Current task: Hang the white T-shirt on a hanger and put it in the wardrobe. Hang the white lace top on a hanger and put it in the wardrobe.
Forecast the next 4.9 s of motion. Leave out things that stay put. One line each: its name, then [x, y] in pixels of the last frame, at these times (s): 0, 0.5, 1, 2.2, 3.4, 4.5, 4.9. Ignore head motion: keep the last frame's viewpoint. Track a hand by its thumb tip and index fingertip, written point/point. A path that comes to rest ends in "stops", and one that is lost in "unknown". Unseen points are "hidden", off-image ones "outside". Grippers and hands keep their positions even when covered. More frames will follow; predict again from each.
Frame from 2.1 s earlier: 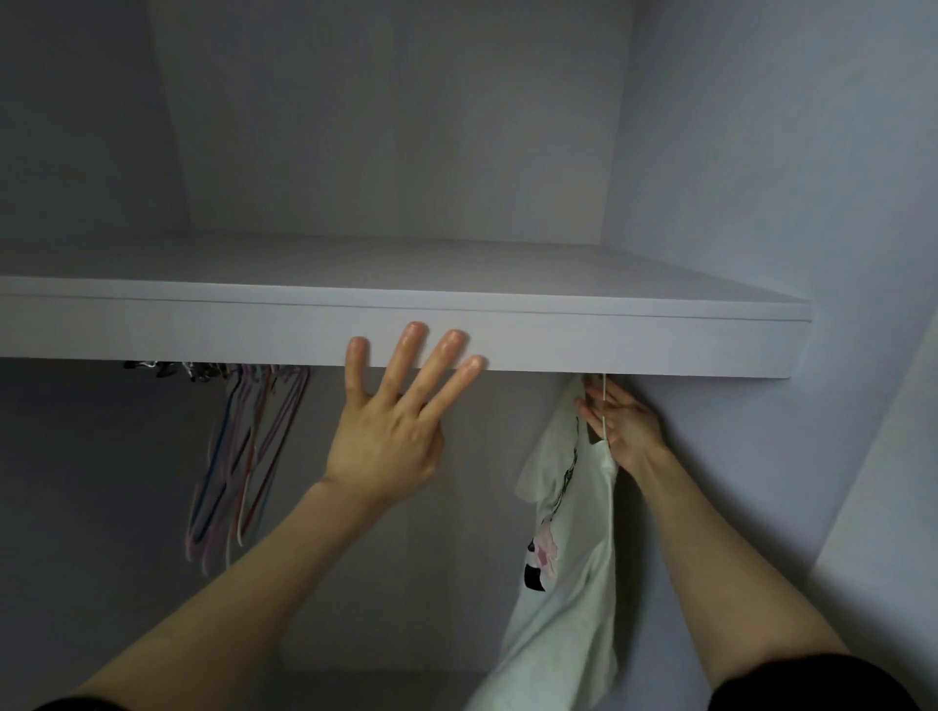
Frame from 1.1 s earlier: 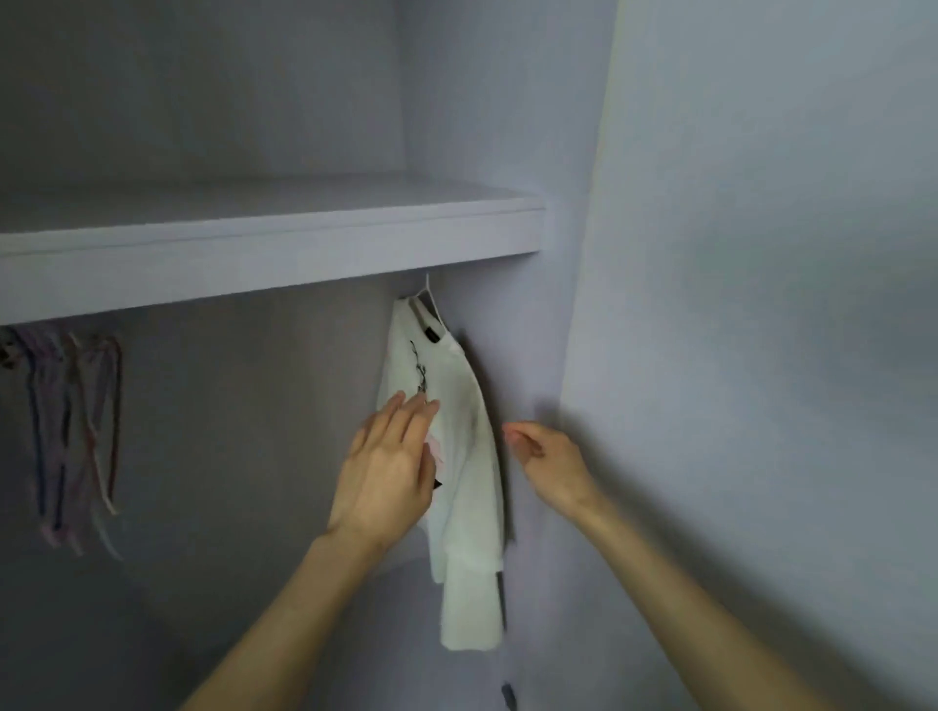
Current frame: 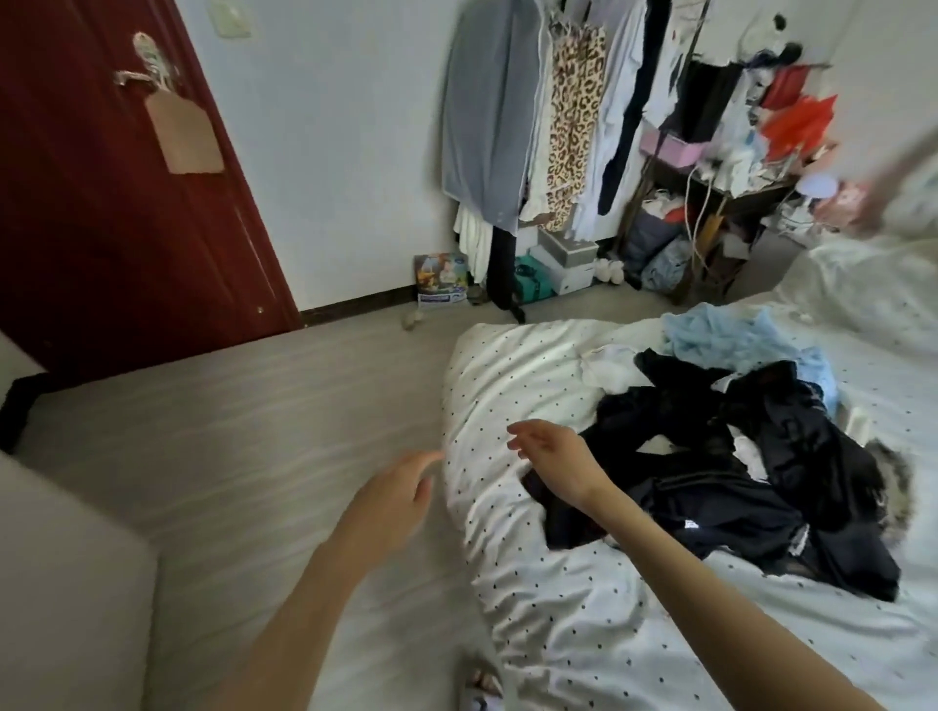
white floral lace top: [608, 367] [608, 367] [608, 367] [660, 344] [521, 390] [561, 406] [567, 390]
black T-shirt with blue tag: [660, 418] [660, 418] [660, 418] [660, 418] [635, 401] [650, 398] [652, 382]
left hand: [427, 474]/[443, 449] [555, 355]/[571, 351] [588, 351]/[608, 341] [653, 326]/[680, 311] [537, 347]/[541, 359] [643, 351]/[630, 359] [635, 356]/[628, 361]
right hand: [520, 436]/[502, 431] [639, 357]/[633, 353] [642, 361]/[649, 364] [695, 317]/[686, 309] [636, 387]/[632, 396] [667, 409]/[679, 401] [663, 403]/[674, 401]

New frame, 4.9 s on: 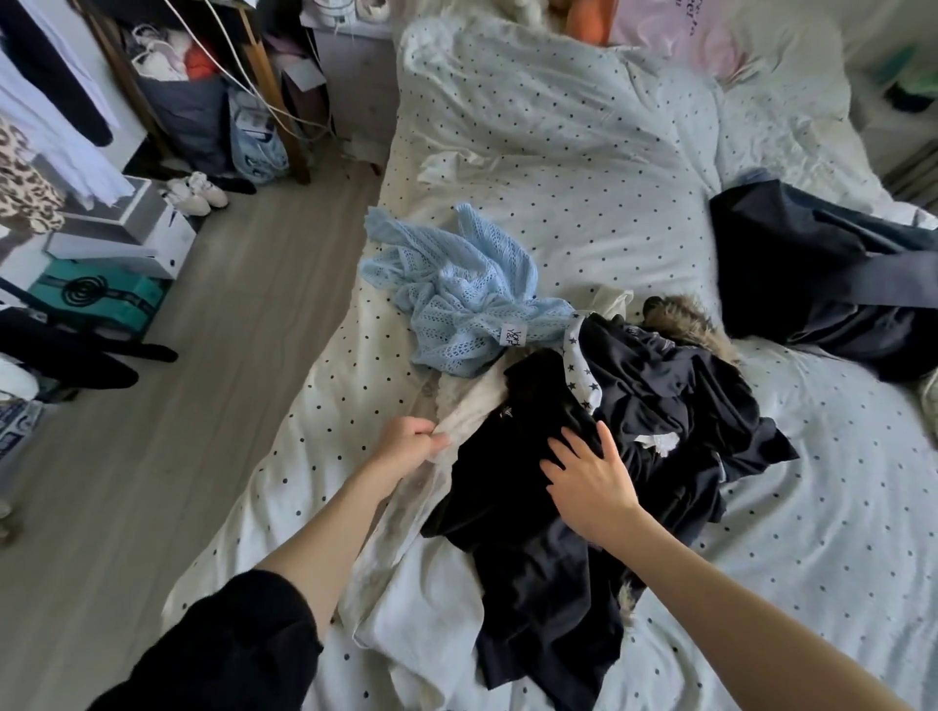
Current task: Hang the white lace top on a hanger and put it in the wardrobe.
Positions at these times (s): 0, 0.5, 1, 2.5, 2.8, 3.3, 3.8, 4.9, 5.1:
white floral lace top: [418, 557] [420, 559] [424, 534] [876, 184] outside hidden hidden hidden hidden
black T-shirt with blue tag: [513, 469] [517, 532] [517, 532] hidden hidden hidden hidden hidden hidden
left hand: [447, 434]/[439, 441] [446, 522]/[433, 534] [428, 428]/[432, 439] unknown
right hand: [544, 478]/[536, 447] [471, 456]/[455, 444] [493, 465]/[487, 452] outside unknown

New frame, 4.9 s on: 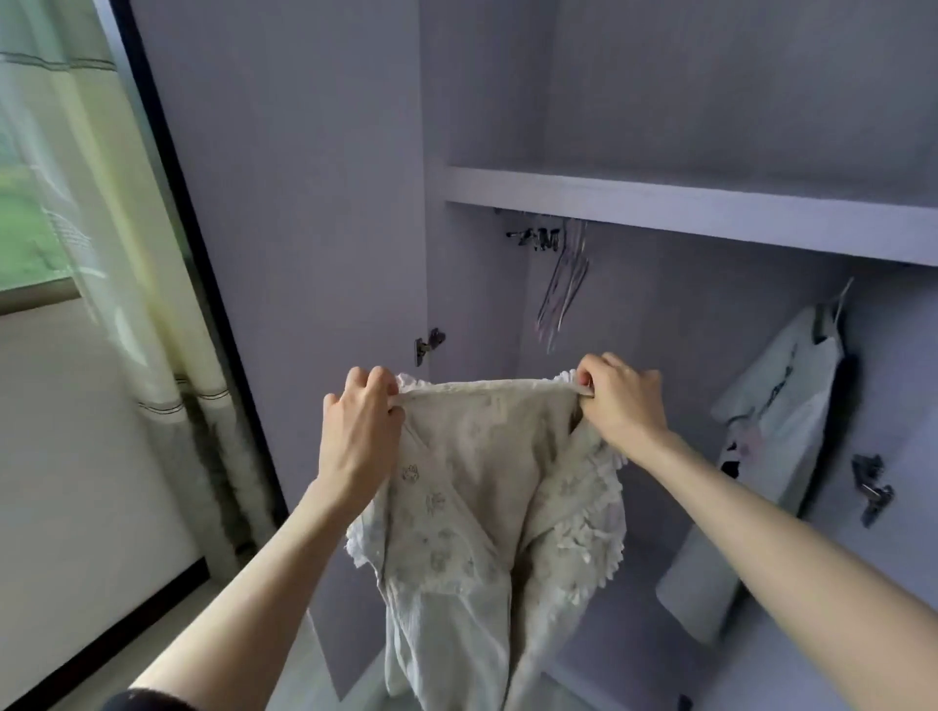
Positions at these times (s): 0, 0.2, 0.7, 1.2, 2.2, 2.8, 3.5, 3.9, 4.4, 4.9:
white floral lace top: [491, 528] [500, 475] [509, 408] [478, 360] [501, 392] [521, 424] [498, 422] [514, 410] [537, 396] [536, 404]
white wire hanger: hidden hidden [568, 286] [558, 286] [619, 312] [631, 418] [605, 424] [579, 406] [586, 365] [593, 355]
left hand: [383, 397]/[389, 385] [403, 375]/[402, 374] [471, 325]/[481, 318] [484, 307]/[488, 300] [504, 326]/[510, 323] [528, 353]/[535, 349] [510, 353]/[512, 354] [542, 353]/[543, 359] [560, 348]/[562, 349] [562, 337]/[569, 337]
right hand: [593, 387]/[581, 383] [585, 366]/[575, 358] [560, 362]/[557, 356] [555, 307]/[552, 304] [613, 355]/[606, 344] [638, 402]/[642, 409] [651, 429]/[639, 433] [581, 400]/[571, 407] [589, 362]/[577, 364] [566, 383]/[564, 377]

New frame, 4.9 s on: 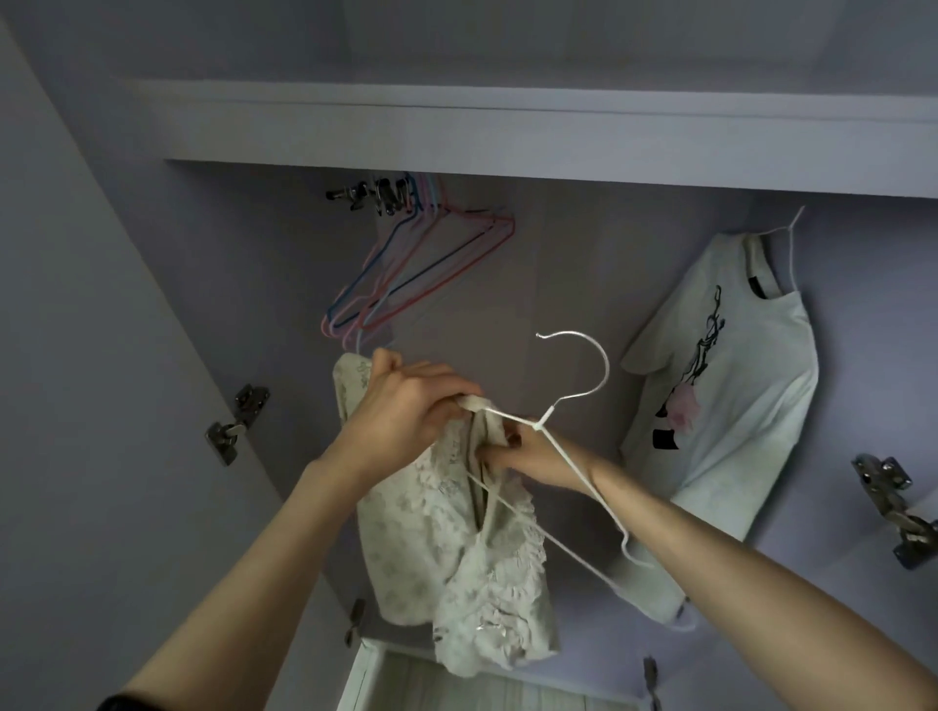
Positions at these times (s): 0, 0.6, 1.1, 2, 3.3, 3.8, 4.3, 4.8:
white floral lace top: [447, 528] [438, 497] [477, 502] [488, 476] [522, 507] [570, 540] [627, 494] [656, 403]
white wire hanger: [535, 454] [456, 417] [471, 410] [504, 353] [584, 394] [648, 425] [765, 345] [767, 252]
left hand: [464, 404]/[476, 398] [386, 395]/[403, 383] [405, 397]/[415, 382] [394, 381]/[373, 335] [481, 381]/[496, 381] [528, 393]/[538, 393] [611, 286]/[671, 208] [607, 238]/[693, 154]
right hand: [483, 456]/[477, 446] [625, 405]/[612, 374] [623, 382]/[614, 376] [554, 338]/[545, 337] [574, 364]/[565, 369] [617, 421]/[622, 442] [703, 366]/[694, 360] [728, 301]/[717, 263]

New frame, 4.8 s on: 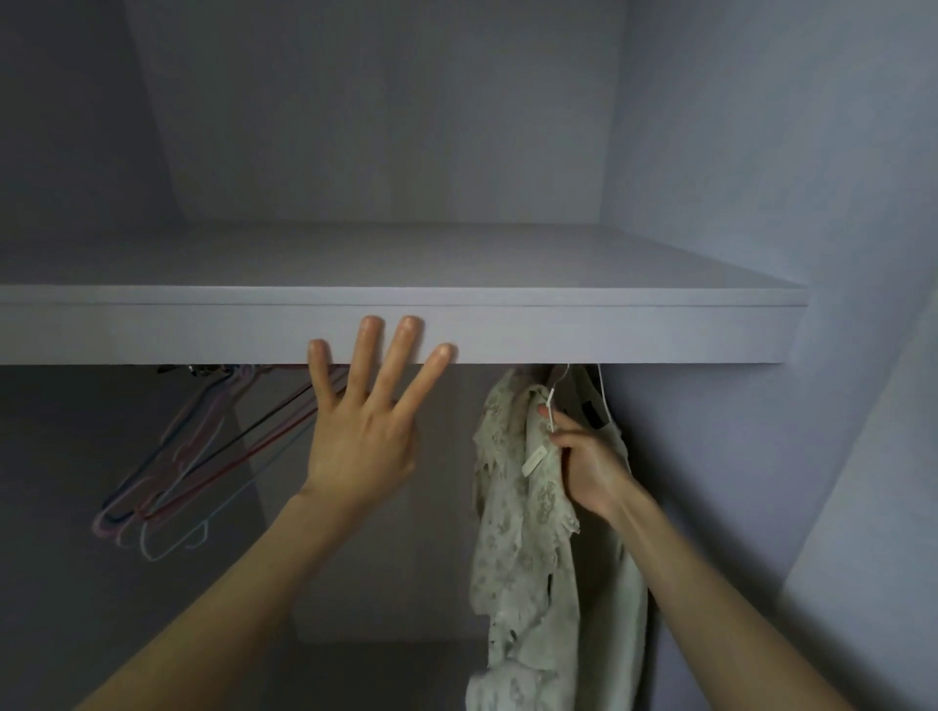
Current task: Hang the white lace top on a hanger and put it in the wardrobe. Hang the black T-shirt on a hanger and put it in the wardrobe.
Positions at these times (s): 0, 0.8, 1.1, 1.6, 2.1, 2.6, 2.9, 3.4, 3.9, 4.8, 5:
white floral lace top: [525, 542] [538, 528] [539, 530] [574, 545] [566, 551] [564, 541] [566, 545] [548, 544] [548, 544] hidden hidden
white wire hanger: [553, 403] [577, 380] [585, 387] [581, 396] [594, 371] [586, 359] [588, 367] [589, 369] hidden hidden hidden
left hand: [396, 403]/[438, 331] [403, 401]/[439, 331] [403, 404]/[439, 332] [402, 399]/[437, 329] [398, 399]/[428, 324] [410, 402]/[438, 332] [413, 405]/[436, 331] [519, 599]/[533, 532] outside unknown
right hand: [547, 442]/[532, 404] [570, 399]/[560, 368] [581, 410]/[574, 384] [594, 420]/[588, 420] [614, 393]/[606, 378] [598, 381]/[598, 373] [594, 406]/[599, 386] [625, 627]/[628, 592] unknown

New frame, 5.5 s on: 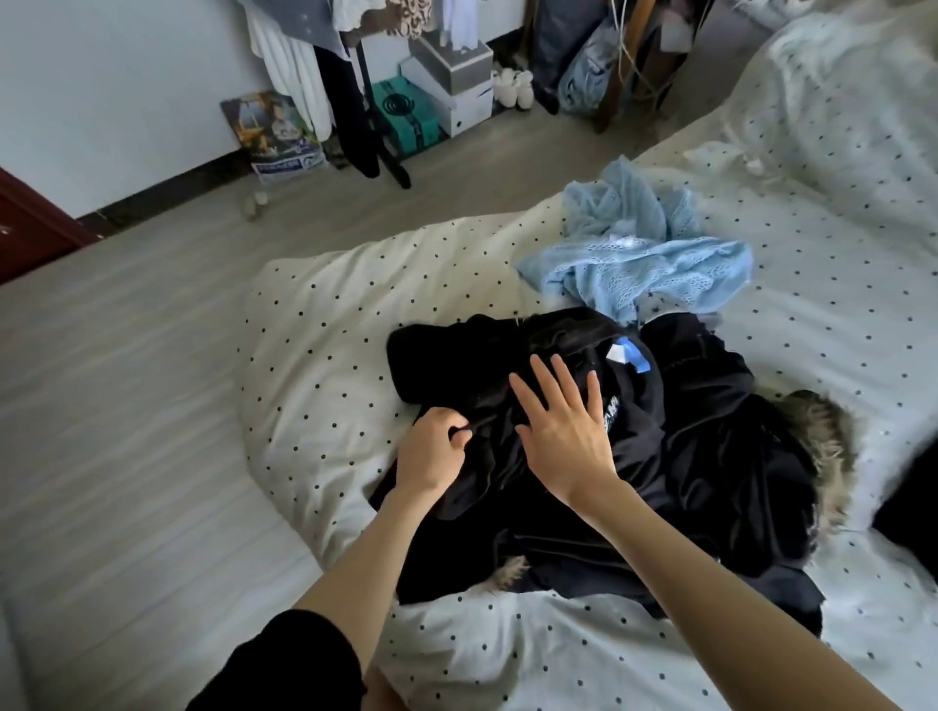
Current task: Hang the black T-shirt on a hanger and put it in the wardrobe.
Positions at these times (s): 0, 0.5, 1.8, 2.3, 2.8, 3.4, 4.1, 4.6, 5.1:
black T-shirt with blue tag: [506, 396] [527, 403] [494, 413] [472, 380] [483, 387] [481, 370] [532, 414] [614, 441] [649, 445]
left hand: [463, 424]/[460, 414] [480, 234]/[503, 237] [444, 451]/[443, 408] [573, 420]/[571, 393] [560, 418]/[554, 425] [557, 417]/[566, 378] [538, 335]/[558, 311] [668, 357]/[711, 325] [673, 268]/[662, 266]
right hand: [521, 417]/[515, 365] [571, 297]/[568, 288] [611, 407]/[601, 426] [632, 398]/[619, 388] [610, 413]/[612, 407] [627, 433]/[618, 435] [628, 394]/[629, 411] [791, 401]/[748, 383] [929, 338]/[930, 308]

